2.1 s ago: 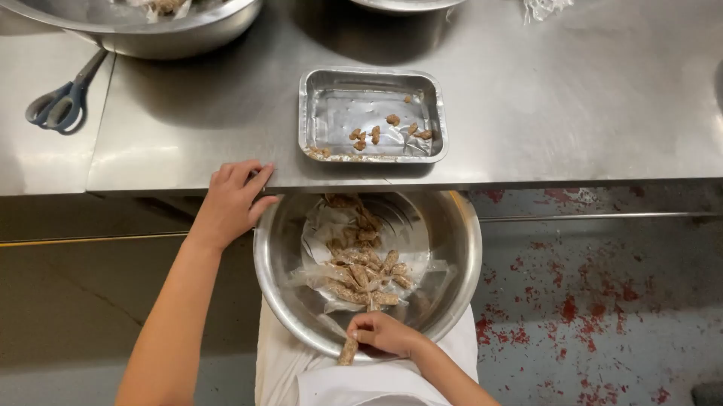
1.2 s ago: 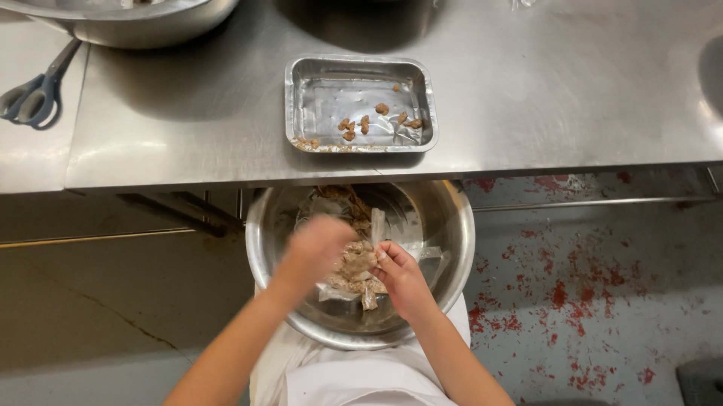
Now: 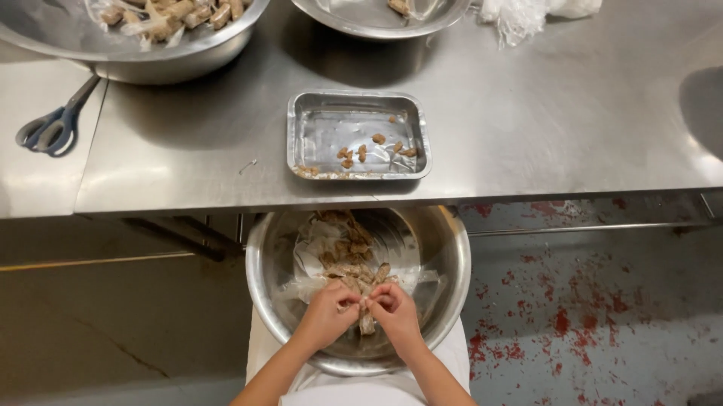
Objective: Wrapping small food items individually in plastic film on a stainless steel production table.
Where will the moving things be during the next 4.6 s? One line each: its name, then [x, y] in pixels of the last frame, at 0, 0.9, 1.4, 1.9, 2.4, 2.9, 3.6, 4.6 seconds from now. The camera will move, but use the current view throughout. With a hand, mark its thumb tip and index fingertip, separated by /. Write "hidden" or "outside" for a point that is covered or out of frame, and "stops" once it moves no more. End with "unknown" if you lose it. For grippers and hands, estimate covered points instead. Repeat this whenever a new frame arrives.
white cloth: [315, 246] [319, 250] [345, 273] [324, 262] stops
brown food roll in plastic film: [366, 316] [370, 307] [345, 308] hidden hidden hidden hidden hidden
brown food roll in plastic film: hidden hidden hidden hidden [400, 275] [367, 317] [375, 313] [451, 288]
left hand: [360, 304]/[364, 306] [322, 266]/[321, 260] [334, 285]/[342, 291] [337, 256]/[332, 227] [397, 289]/[397, 288] [346, 236]/[353, 255] [367, 293]/[376, 283] [377, 180]/[382, 190]
right hand: [365, 299]/[372, 298] [380, 282]/[369, 280] [345, 303]/[343, 309] [407, 273]/[411, 250] [416, 263]/[403, 260] [370, 285]/[366, 295] [370, 299]/[366, 306] [455, 291]/[449, 305]

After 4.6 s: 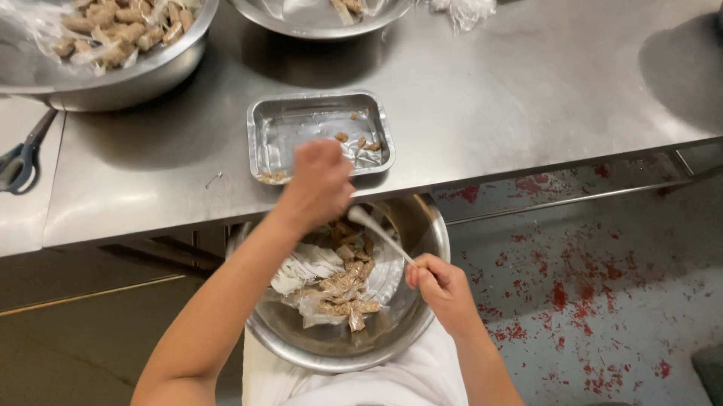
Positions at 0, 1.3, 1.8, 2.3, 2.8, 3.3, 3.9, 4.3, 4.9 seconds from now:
white cloth: [305, 267] [305, 267] [305, 267] [305, 267] [305, 267] [305, 267] [305, 267] [284, 267] [315, 260]
brown food roll in plastic film: [416, 271] [343, 274] [344, 268] [348, 276] [354, 275] [349, 307] [350, 298] [377, 293] [341, 301]
left hand: [332, 176]/[336, 185] [226, 219]/[213, 196] [324, 261]/[322, 266] [227, 180]/[236, 181] [355, 278]/[355, 268] [346, 297]/[344, 302] [346, 278]/[346, 284] [328, 272]/[323, 275] [336, 283]/[340, 288]
right hand: [420, 273]/[415, 288] [364, 262]/[357, 260] [356, 256]/[352, 256] [366, 263]/[360, 261] [359, 269]/[357, 266] [350, 297]/[354, 297] [354, 289]/[342, 283] [382, 274]/[369, 280] [341, 292]/[339, 303]

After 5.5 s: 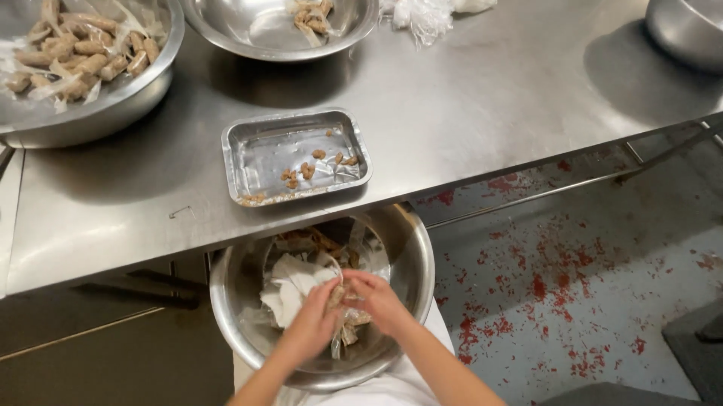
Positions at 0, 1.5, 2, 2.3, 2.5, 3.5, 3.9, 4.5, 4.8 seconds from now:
brown food roll in plastic film: hidden [328, 312] [324, 323] [342, 314] [344, 321] [352, 297] [342, 303] [339, 296] [339, 280]
left hand: [342, 310]/[341, 277] [311, 249]/[327, 256] [275, 238]/[293, 258] [309, 291]/[321, 271] [321, 315]/[327, 303] [348, 276]/[360, 277] [322, 273]/[331, 286] [187, 216]/[176, 214] [215, 230]/[210, 230]
right hand: [348, 282]/[337, 277] [327, 276]/[318, 278] [322, 297]/[317, 305] [331, 292]/[326, 302] [334, 306]/[341, 318] [355, 276]/[361, 283] [345, 277]/[342, 280] [358, 282]/[352, 284] [357, 268]/[352, 270]

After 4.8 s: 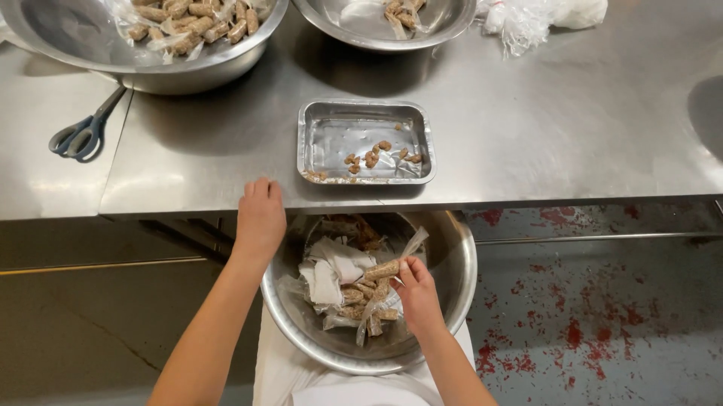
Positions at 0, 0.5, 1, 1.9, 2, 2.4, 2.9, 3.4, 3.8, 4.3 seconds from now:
white cloth: [332, 271] [332, 271] [332, 271] [332, 271] [332, 271] [332, 271] [361, 259] [324, 235] [326, 245] [326, 245]
brown food roll in plastic film: [382, 271] [368, 265] [378, 278] [377, 314] [377, 316] [383, 309] [372, 301] [368, 289] [253, 110] hidden
left hand: [278, 196]/[274, 195] [362, 251]/[364, 252] [277, 176]/[278, 172] [375, 299]/[376, 296] [376, 303]/[379, 298] [379, 281]/[379, 280] [375, 282]/[373, 271] [324, 241]/[320, 221] [275, 173]/[233, 124] [374, 230]/[381, 240]
right hand: [402, 264]/[397, 264] [385, 256]/[382, 256] [394, 272]/[390, 270] [380, 297]/[388, 291] [380, 304]/[389, 297] [379, 294]/[373, 294] [376, 285]/[373, 285] [376, 273]/[367, 276] [393, 259]/[397, 260] [380, 258]/[370, 253]

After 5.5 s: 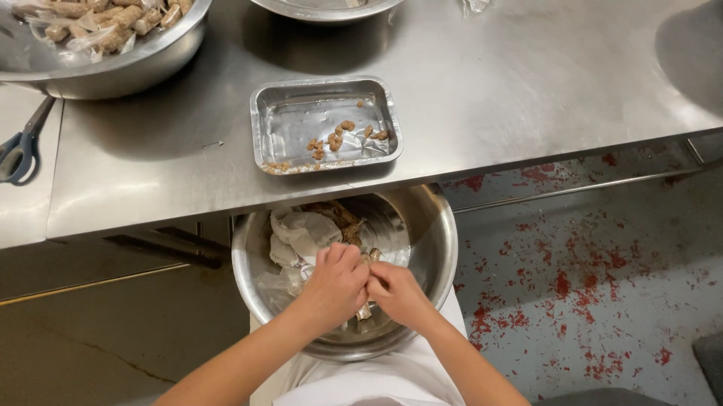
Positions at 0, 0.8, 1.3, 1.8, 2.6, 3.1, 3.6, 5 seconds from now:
white cloth: [299, 237] [299, 237] [299, 237] [299, 237] [299, 237] [322, 245] [310, 241] [310, 241]
brown food roll in plastic film: [367, 286] [377, 256] [349, 271] [355, 297] [355, 297] [349, 273] [340, 254] hidden
left hand: [364, 283]/[355, 282] [364, 259]/[353, 226] [350, 250]/[355, 254] [350, 285]/[351, 288] [334, 247]/[340, 251] [337, 245]/[338, 238] [350, 267]/[343, 232] [304, 227]/[311, 218]
right hand: [368, 280]/[374, 292] [374, 250]/[374, 259] [351, 268]/[348, 261] [359, 280]/[355, 270] [352, 272]/[345, 280] [351, 257]/[346, 257] [357, 251]/[348, 238] [355, 274]/[354, 285]

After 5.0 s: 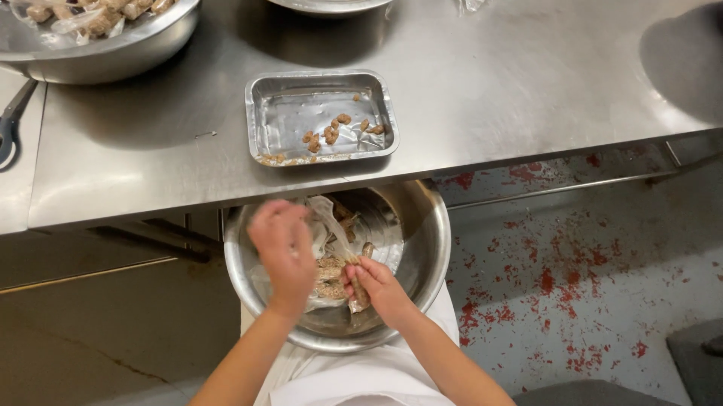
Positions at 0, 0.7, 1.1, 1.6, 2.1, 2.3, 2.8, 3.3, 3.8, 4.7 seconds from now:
white cloth: [315, 229] [315, 229] [315, 229] [315, 229] [315, 229] [315, 229] [315, 229] [303, 222] [339, 236] [292, 252]
brown food roll in plastic film: [359, 290] [419, 273] [440, 259] [356, 268] [361, 275] [359, 289] [359, 290] [363, 283] [346, 275] hidden
left hand: [303, 220]/[311, 211] [370, 246]/[373, 250] [353, 205]/[343, 167] [340, 235]/[349, 243] [358, 261]/[358, 261] [358, 277]/[359, 276] [355, 281]/[355, 279] [308, 255]/[307, 251] [332, 239]/[335, 240] [263, 186]/[250, 143]
right hand: [352, 269]/[351, 279] [415, 274]/[406, 277] [434, 253]/[427, 252] [366, 247]/[361, 247] [362, 261]/[361, 260] [366, 272]/[366, 264] [360, 281]/[354, 275] [367, 258]/[358, 263] [343, 263]/[339, 264] [370, 281]/[368, 285]

